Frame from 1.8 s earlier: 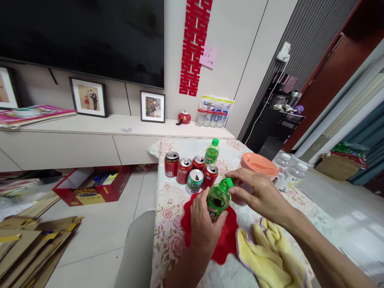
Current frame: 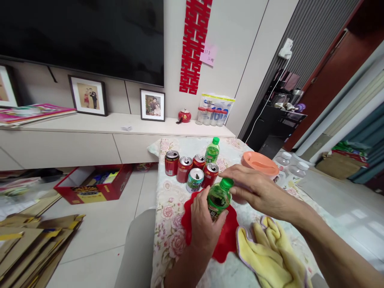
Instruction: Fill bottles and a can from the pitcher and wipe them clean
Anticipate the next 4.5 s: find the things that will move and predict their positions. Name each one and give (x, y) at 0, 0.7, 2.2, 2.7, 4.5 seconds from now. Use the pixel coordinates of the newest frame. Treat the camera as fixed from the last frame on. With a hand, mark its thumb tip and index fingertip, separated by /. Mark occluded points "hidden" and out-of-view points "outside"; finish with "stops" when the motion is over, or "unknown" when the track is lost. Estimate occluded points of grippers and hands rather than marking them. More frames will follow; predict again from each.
green-labelled plastic bottle: (218, 200) (217, 199) (214, 199) (216, 201) (212, 195)
yellow cloth: (270, 254) (270, 254) (270, 254) (268, 246) (235, 227)
right hand: (228, 185)/(218, 181) (222, 181)/(228, 183) (222, 183)/(223, 181) (267, 274)/(251, 248) (221, 190)/(223, 176)

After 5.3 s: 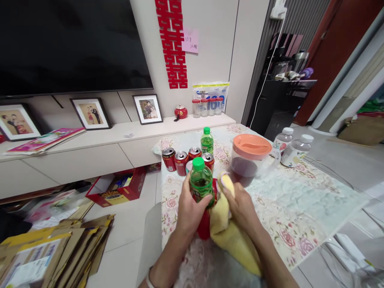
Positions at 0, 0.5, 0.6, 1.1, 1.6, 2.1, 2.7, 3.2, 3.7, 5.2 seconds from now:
green-labelled plastic bottle: (201, 183) (179, 182) (177, 184) (174, 187) (188, 187) (200, 194) (209, 193) (206, 194) (206, 190) (198, 186)
green bottle cap: (199, 164) (168, 160) (167, 162) (161, 167) (178, 167) (193, 171) (210, 175) (206, 174) (210, 173) (201, 169)
yellow cloth: (231, 228) (230, 221) (220, 222) (225, 223) (224, 218) (222, 210) (227, 222) (226, 231) (225, 221) (222, 223)
left hand: (208, 193)/(194, 173) (190, 193)/(174, 178) (189, 195)/(172, 180) (188, 197)/(171, 183) (200, 200)/(185, 183) (212, 202)/(205, 178) (212, 203)/(208, 185) (210, 197)/(200, 176) (209, 195)/(204, 175) (200, 190)/(197, 168)
right hand: (225, 186)/(227, 193) (223, 188)/(230, 172) (209, 205)/(208, 185) (212, 191)/(209, 185) unknown

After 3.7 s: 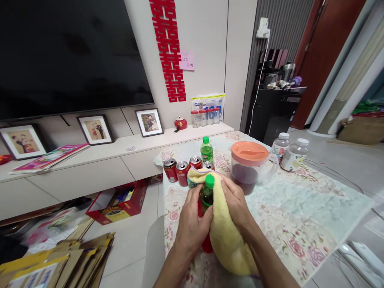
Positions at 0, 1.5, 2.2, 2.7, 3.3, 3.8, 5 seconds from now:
green-labelled plastic bottle: (208, 198) (199, 195) (204, 198) (204, 191) (212, 197) (208, 198) (207, 197)
green bottle cap: (210, 181) (201, 178) (202, 178) (207, 179) (212, 179) (207, 178) (206, 178)
yellow cloth: (226, 228) (222, 229) (224, 243) (225, 230) (227, 240) (225, 247) (228, 246)
left hand: (210, 204)/(205, 183) (201, 199)/(198, 177) (202, 200)/(194, 177) (210, 202)/(210, 182) (207, 200)/(210, 182) (213, 199)/(206, 181) (208, 199)/(203, 182)
right hand: (218, 178)/(208, 172) (216, 185)/(212, 172) (219, 206)/(215, 209) (219, 178)/(212, 165) (222, 191)/(215, 198) (219, 202)/(217, 204) (221, 196)/(217, 192)

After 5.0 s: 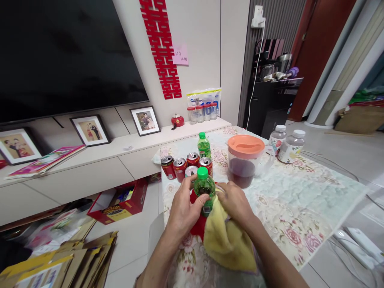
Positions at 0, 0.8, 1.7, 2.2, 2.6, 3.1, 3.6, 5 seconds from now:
yellow cloth: (227, 238) (225, 235) (224, 231) (226, 233) (226, 242) (225, 239) (226, 236) (226, 241)
right hand: (219, 191)/(215, 187) (215, 180)/(207, 188) (214, 179)/(210, 170) (216, 177)/(211, 184) (207, 190)/(211, 195) (212, 186)/(208, 189) (209, 176)/(204, 183) (212, 185)/(210, 195)

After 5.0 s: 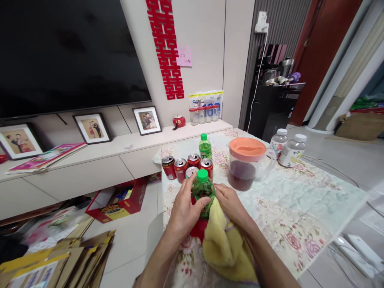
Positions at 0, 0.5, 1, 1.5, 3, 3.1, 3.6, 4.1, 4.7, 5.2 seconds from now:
green-labelled plastic bottle: (203, 194) (203, 190) (201, 190) (206, 193) (203, 194) (202, 194) (204, 191) (204, 194) (200, 191) (193, 196)
green bottle cap: (203, 174) (204, 175) (203, 174) (206, 176) (201, 173) (201, 173) (204, 174) (201, 175) (200, 174) (178, 178)
yellow cloth: (226, 243) (225, 229) (226, 227) (221, 246) (220, 248) (220, 247) (222, 239) (220, 250) (221, 240) (220, 246)
left hand: (206, 195)/(198, 174) (204, 196)/(201, 175) (203, 199)/(201, 174) (209, 196)/(200, 173) (202, 195)/(198, 175) (201, 195)/(197, 173) (206, 196)/(200, 174) (206, 198)/(198, 174) (204, 197)/(196, 176) (200, 195)/(177, 177)
right hand: (213, 186)/(210, 196) (215, 171)/(206, 166) (205, 163)/(204, 171) (214, 184)/(212, 195) (208, 197)/(212, 200) (209, 195)/(212, 199) (217, 178)/(208, 173) (208, 200)/(213, 204) (213, 179)/(205, 175) (210, 196)/(213, 203)

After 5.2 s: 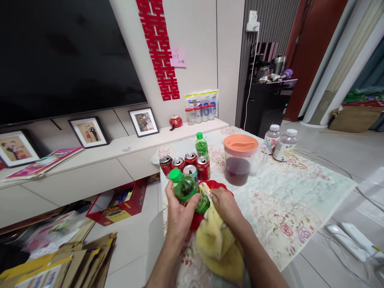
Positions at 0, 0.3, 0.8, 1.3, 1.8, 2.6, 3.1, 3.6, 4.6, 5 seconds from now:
green-labelled plastic bottle: (190, 192) (181, 192) (182, 188) (184, 189) (184, 192) (189, 198) (204, 213) (186, 199) (184, 197) (190, 195)
green bottle cap: (175, 175) (156, 177) (149, 173) (152, 173) (150, 173) (171, 183) (197, 196) (156, 188) (164, 179) (173, 174)
yellow cloth: (218, 238) (214, 235) (208, 235) (209, 243) (210, 249) (212, 238) (220, 253) (216, 257) (211, 255) (210, 242)
left hand: (196, 190)/(175, 175) (190, 187)/(172, 180) (186, 184)/(168, 173) (193, 186)/(170, 176) (193, 188)/(168, 177) (202, 205)/(180, 188) (218, 222)/(195, 191) (199, 204)/(171, 186) (205, 201)/(185, 188) (197, 203)/(189, 189)
right hand: (207, 192)/(210, 198) (216, 188)/(210, 182) (202, 209)/(201, 198) (203, 212)/(203, 203) (202, 216)/(202, 203) (216, 216)/(204, 202) (221, 194)/(209, 200) (223, 202)/(201, 196) (209, 208)/(206, 214) (212, 229)/(218, 197)

